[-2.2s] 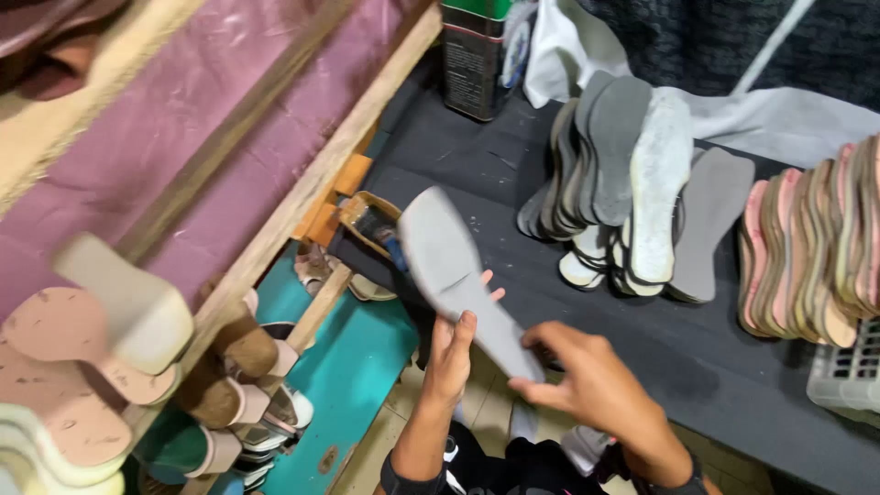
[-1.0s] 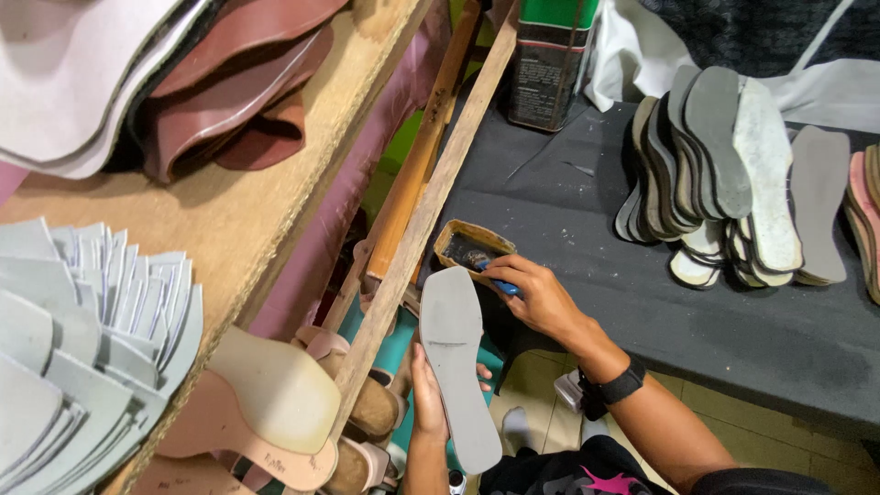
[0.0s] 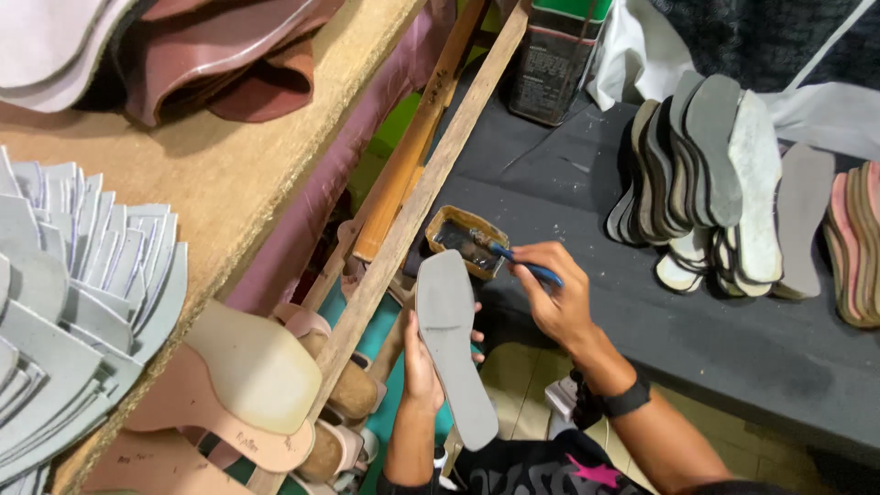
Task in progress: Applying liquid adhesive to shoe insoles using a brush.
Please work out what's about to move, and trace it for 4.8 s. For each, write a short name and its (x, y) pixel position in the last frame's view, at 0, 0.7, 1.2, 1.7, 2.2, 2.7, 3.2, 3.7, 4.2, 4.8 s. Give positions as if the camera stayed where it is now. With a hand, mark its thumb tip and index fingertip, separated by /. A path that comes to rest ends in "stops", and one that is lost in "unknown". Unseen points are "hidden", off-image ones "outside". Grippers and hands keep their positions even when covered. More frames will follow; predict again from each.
gray insole with dark line: (452, 349) (470, 352) (478, 360) (479, 376) (482, 379) (489, 371) (478, 370) (484, 372) (483, 368) (507, 376)
blue-handled glue brush: (514, 257) (553, 287) (507, 352) (541, 335) (598, 346) (600, 365) (572, 385) (580, 390) (583, 398) (615, 388)
left hand: (409, 311)/(458, 295) (433, 316)/(476, 304) (425, 330)/(467, 310) (423, 333)/(491, 329) (445, 333)/(496, 330) (454, 322)/(504, 324) (420, 331)/(475, 328) (423, 331)/(478, 341) (419, 327)/(480, 332) (468, 319)/(526, 340)
right hand: (515, 271)/(513, 262) (558, 289)/(552, 280) (496, 358)/(497, 343) (536, 362)/(526, 342) (574, 358)/(577, 344) (573, 381)/(574, 368) (554, 396)/(549, 383) (558, 402)/(550, 388) (561, 418)/(550, 404) (601, 411)/(583, 390)

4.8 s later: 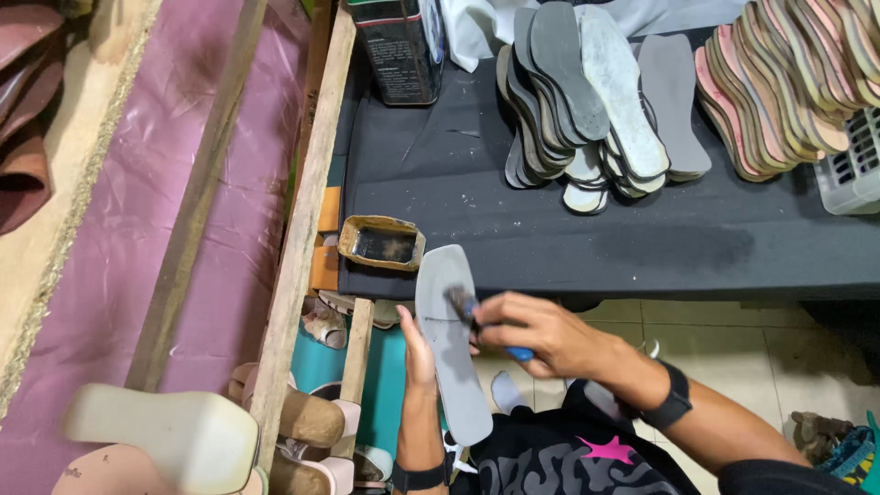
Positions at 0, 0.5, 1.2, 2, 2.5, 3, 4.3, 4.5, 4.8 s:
gray insole with dark line: (451, 345) (454, 340) (457, 338) (462, 316) (496, 306) (555, 289) (604, 281) (603, 276) (597, 278)
blue-handled glue brush: (490, 325) (506, 314) (507, 285) (499, 305) (545, 309) (656, 307) (738, 277) (726, 272) (722, 317)
left hand: (395, 309)/(460, 306) (410, 298)/(467, 303) (416, 295)/(472, 298) (426, 287)/(473, 285) (458, 276)/(491, 266) (522, 265)/(568, 262) (574, 265)/(599, 249) (574, 261)/(595, 245) (566, 264)/(587, 248)
right hand: (514, 346)/(486, 335) (524, 340)/(504, 328) (505, 308)/(497, 297) (509, 331)/(495, 321) (559, 334)/(548, 322) (656, 328)/(657, 318) (737, 293)/(738, 283) (726, 292)/(729, 279) (730, 332)/(730, 323)

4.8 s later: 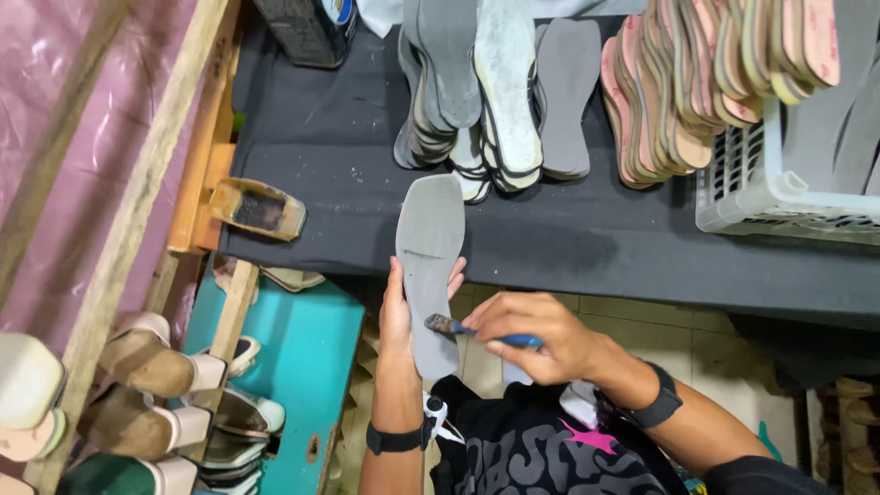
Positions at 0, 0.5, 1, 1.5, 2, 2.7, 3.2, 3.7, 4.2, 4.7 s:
gray insole with dark line: (429, 276) (420, 276) (408, 279) (406, 285) (396, 299) (368, 327) (381, 315) (379, 304) (376, 297) (360, 290)
blue-handled glue brush: (483, 333) (480, 355) (466, 342) (458, 311) (449, 329) (414, 440) (423, 440) (437, 420) (446, 390) (423, 360)
left hand: (389, 259)/(432, 245) (380, 263)/(420, 247) (377, 280)/(402, 253) (378, 288)/(406, 259) (368, 298)/(397, 269) (336, 330)/(365, 305) (346, 319)/(384, 297) (344, 310)/(385, 288) (341, 303)/(378, 280) (323, 300)/(363, 274)
right hand: (489, 349)/(484, 340) (478, 370)/(469, 362) (454, 358)/(450, 351) (439, 331)/(437, 327) (431, 356)/(428, 350) (406, 469)/(393, 473) (424, 463)/(412, 461) (435, 439)/(430, 433) (443, 404)/(438, 399) (412, 380)/(407, 374)

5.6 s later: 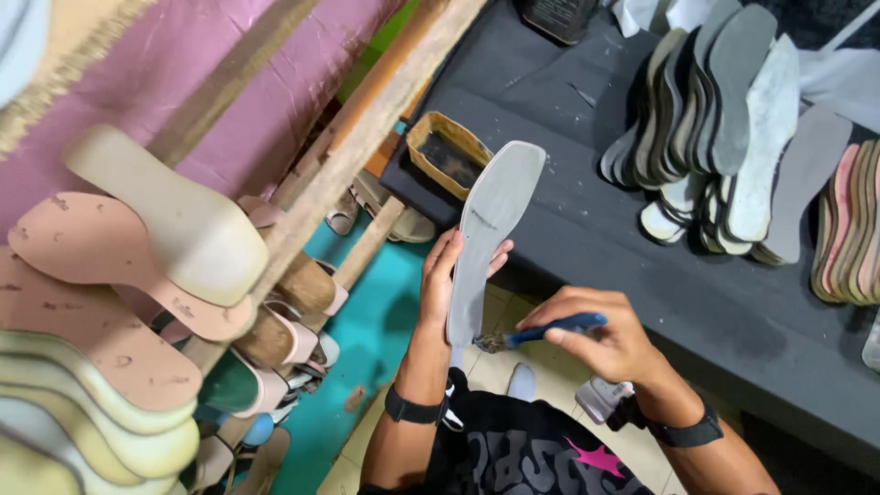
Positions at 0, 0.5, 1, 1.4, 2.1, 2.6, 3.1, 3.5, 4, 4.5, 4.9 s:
gray insole with dark line: (483, 239) (421, 243) (413, 249) (476, 233) outside outside outside outside outside outside outside
blue-handled glue brush: (540, 331) (513, 177) (483, 194) stops
left hand: (455, 234)/(478, 220) (391, 236)/(420, 223) (386, 243)/(415, 230) (467, 218)/(494, 231) outside outside outside outside outside outside outside
right hand: (552, 333)/(543, 325) (506, 179)/(507, 165) (481, 252)/(469, 198) (633, 292)/(655, 251) outside outside outside outside unknown

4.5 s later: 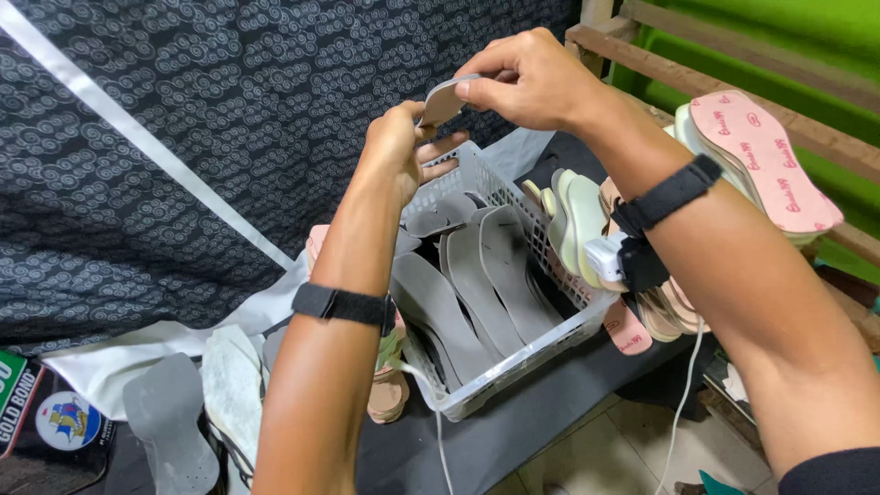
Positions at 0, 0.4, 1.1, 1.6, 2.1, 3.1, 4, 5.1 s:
gray insole with dark line: (443, 103) (449, 143) (441, 164) (449, 180) (449, 199) hidden hidden hidden
plain gray insole: (275, 351) (275, 351) (275, 351) (275, 351) (275, 351) (275, 351) (275, 351) (254, 388)
left hand: (419, 107)/(434, 110) (433, 139)/(448, 142) (441, 160)/(454, 165) (443, 165)/(455, 180) (436, 179)/(438, 181) (225, 439)/(250, 401) outside outside
right hand: (465, 91)/(461, 81) (451, 126)/(462, 131) (443, 154)/(448, 153) (466, 173)/(455, 177) (466, 183)/(461, 183) (370, 373)/(344, 356) outside (284, 421)/(309, 392)

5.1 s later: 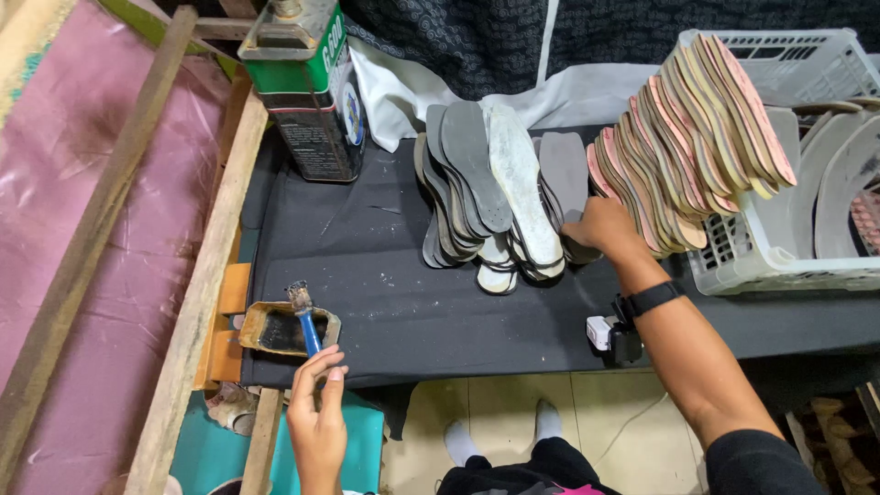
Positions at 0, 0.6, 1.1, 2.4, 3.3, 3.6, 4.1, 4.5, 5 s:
blue-handled glue brush: (308, 325) (308, 325) (308, 325) (333, 338) (349, 313) (347, 321) (350, 322) (385, 313) (456, 314)
plain gray insole: (567, 186) (480, 196) (326, 409) (308, 463) (312, 453) (322, 445) (338, 433) (349, 432) (406, 391)
left hand: (334, 371)/(339, 354) (362, 357)/(365, 329) (319, 393)/(324, 363) (284, 441)/(312, 417) (275, 432)/(310, 403) (256, 439)/(320, 393) (276, 428)/(334, 383) (290, 419)/(344, 377) (367, 377)/(414, 354)
right hand: (567, 228)/(594, 217) (505, 293)/(519, 263) (379, 411)/(374, 404) (315, 357)/(309, 350) (331, 328)/(329, 319) (331, 335)/(328, 325) (335, 341)/(329, 331) (374, 329)/(370, 318) (455, 320)/(454, 308)

